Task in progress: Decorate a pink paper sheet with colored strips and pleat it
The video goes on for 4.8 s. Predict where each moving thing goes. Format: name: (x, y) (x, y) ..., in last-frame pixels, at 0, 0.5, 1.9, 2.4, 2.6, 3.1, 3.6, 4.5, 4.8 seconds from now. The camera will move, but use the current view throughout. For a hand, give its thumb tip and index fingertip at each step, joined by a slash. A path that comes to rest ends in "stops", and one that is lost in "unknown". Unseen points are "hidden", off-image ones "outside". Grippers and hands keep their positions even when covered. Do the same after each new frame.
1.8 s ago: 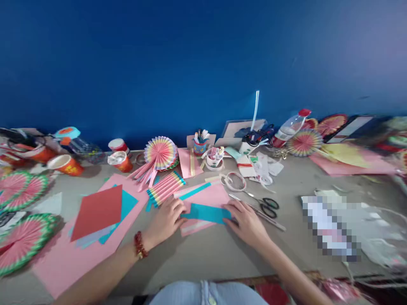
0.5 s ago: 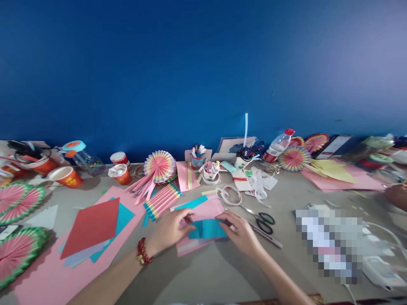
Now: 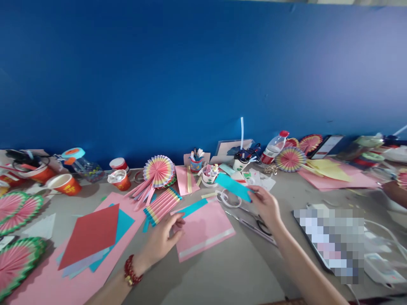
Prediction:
pink paper sheet with tape: (203, 229) (203, 229) (201, 250) (198, 258) (199, 261) (199, 261) (200, 252) (201, 247) (201, 247)
wide blue paper piece: (234, 187) hidden (221, 180) stops
white tape backing strip: (206, 243) (206, 243) (200, 276) (201, 285) (202, 287) (202, 287) (202, 274) (195, 261) (195, 261)
left hand: (183, 229)/(185, 216) (178, 242)/(184, 233) (192, 237)/(197, 218) (177, 241)/(176, 227) (176, 240)/(174, 233) (177, 234)/(176, 233) (169, 227)/(172, 222) (174, 231)/(172, 240) (174, 234)/(175, 240)

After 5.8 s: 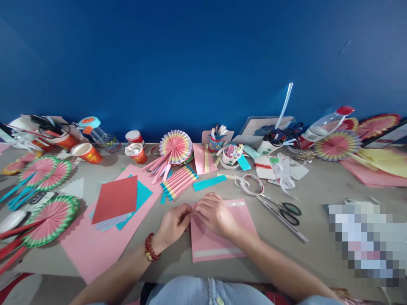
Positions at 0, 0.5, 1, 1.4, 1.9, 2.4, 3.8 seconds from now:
narrow blue paper strip: (210, 184) (210, 184) (210, 184) (210, 184) (210, 184) (210, 184) (209, 196)
white tape backing strip: (233, 203) (233, 203) (233, 203) (218, 204) (212, 199) (299, 197) (276, 198)
left hand: (191, 214)/(192, 218) (191, 215)/(193, 218) (191, 214)/(192, 218) (191, 213)/(192, 216) (188, 207)/(186, 212) (184, 207)/(180, 214) (185, 200)/(188, 196)
right hand: (196, 211)/(197, 215) (198, 211)/(197, 214) (198, 211)/(197, 214) (201, 208)/(200, 211) (220, 198)/(219, 202) (343, 196)/(338, 198) (220, 193)/(217, 196)

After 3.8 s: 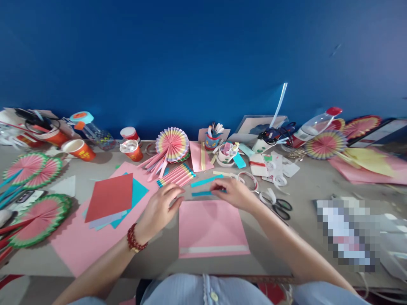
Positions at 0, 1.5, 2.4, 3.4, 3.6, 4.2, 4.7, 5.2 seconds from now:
narrow blue paper strip: (205, 193) (197, 199) (200, 199) stops
left hand: (181, 197)/(185, 193) (181, 199)/(179, 201) (183, 205)/(190, 196) (176, 203)/(174, 206) (178, 201)/(176, 204) stops
right hand: (216, 190)/(213, 192) (209, 196)/(215, 201) (211, 198)/(213, 202) (211, 200)/(214, 204) (212, 199)/(217, 204) stops

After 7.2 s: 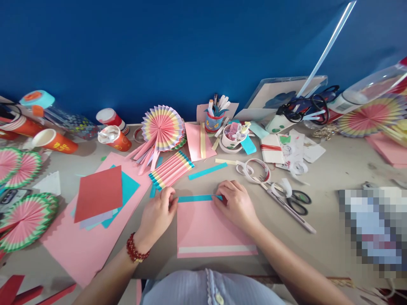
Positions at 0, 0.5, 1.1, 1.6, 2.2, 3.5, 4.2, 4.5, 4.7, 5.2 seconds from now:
pink paper sheet with tape: (214, 225) (214, 225) (214, 225) (214, 225) (214, 225) (214, 225) (214, 225) (214, 225) (214, 225) (218, 209)
narrow blue paper strip: (198, 198) (200, 198) (200, 199) (200, 199) (200, 199) (200, 199) (200, 199) (200, 199) (200, 199) (206, 187)
narrow blue paper strip: (208, 170) (208, 170) (208, 170) (208, 170) (205, 174) (200, 217) (205, 242) (202, 220) (200, 216) (205, 201)
white tape backing strip: (217, 249) (217, 249) (217, 249) (217, 249) (217, 249) (217, 249) (217, 249) (217, 249) (217, 249) (196, 233)
left hand: (174, 199)/(174, 195) (189, 216)/(203, 207) (195, 217)/(202, 203) (180, 210)/(186, 202) (171, 208)/(179, 200) (180, 214)/(178, 217) (182, 237)/(181, 242) (177, 218)/(179, 221) (172, 217)/(175, 216) (170, 231)/(176, 228)
right hand: (216, 195)/(218, 199) (217, 195)/(218, 199) (225, 196)/(220, 197) (229, 196)/(221, 198) (208, 173)/(205, 172) (217, 216)/(222, 224) (233, 240)/(232, 245) (232, 222)/(224, 219) (211, 245)/(204, 236) (203, 237)/(196, 225)

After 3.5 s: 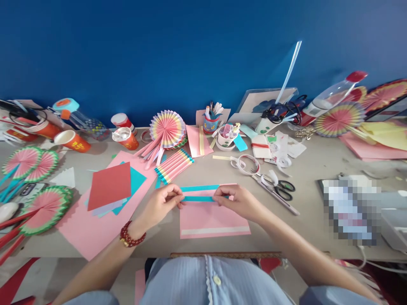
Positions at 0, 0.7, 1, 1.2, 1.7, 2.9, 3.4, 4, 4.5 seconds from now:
pink paper sheet with tape: (213, 210) (213, 210) (213, 210) (213, 210) (216, 196) stops
narrow blue paper strip: (200, 188) (200, 188) (200, 188) (200, 188) (205, 177) stops
narrow blue paper strip: (200, 198) (205, 221) (202, 204) (201, 201) (204, 187) stops
white tape backing strip: (215, 230) (215, 230) (215, 230) (215, 230) (197, 215) (239, 212) stops
left hand: (184, 195)/(182, 199) (185, 217)/(184, 222) (181, 203)/(182, 206) (177, 202)/(179, 202) (176, 210)/(180, 210) (185, 209)/(183, 197) (185, 213)/(183, 195) (186, 213)/(185, 196) (186, 213)/(186, 196)
right hand: (214, 197)/(219, 204) (228, 219)/(228, 224) (227, 204)/(221, 203) (210, 224)/(204, 217) (204, 219)/(197, 209) (195, 214)/(194, 209) (191, 213)/(192, 215) stops

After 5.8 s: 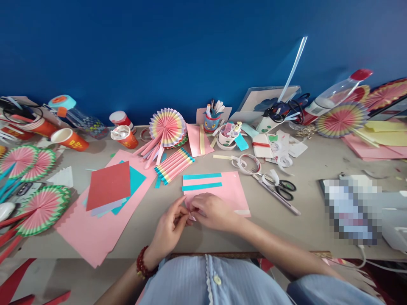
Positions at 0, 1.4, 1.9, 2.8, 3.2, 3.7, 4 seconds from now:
narrow blue paper strip: (202, 186) (202, 186) (202, 186) (202, 186) (194, 188) (199, 192) (204, 209)
white tape backing strip: (240, 212) (240, 212) (199, 211) (285, 170) (288, 174) stops
left hand: (187, 214)/(188, 197) (188, 215)/(188, 198) (185, 215)/(187, 201) (176, 217)/(180, 207) (181, 195)/(185, 188) (182, 195)/(184, 197) (185, 208)/(185, 211)
right hand: (194, 214)/(194, 215) (193, 215)/(197, 216) (203, 207)/(201, 210) (275, 161)/(275, 165) (206, 188)/(201, 186) (211, 190)/(206, 191) (216, 205)/(211, 208)

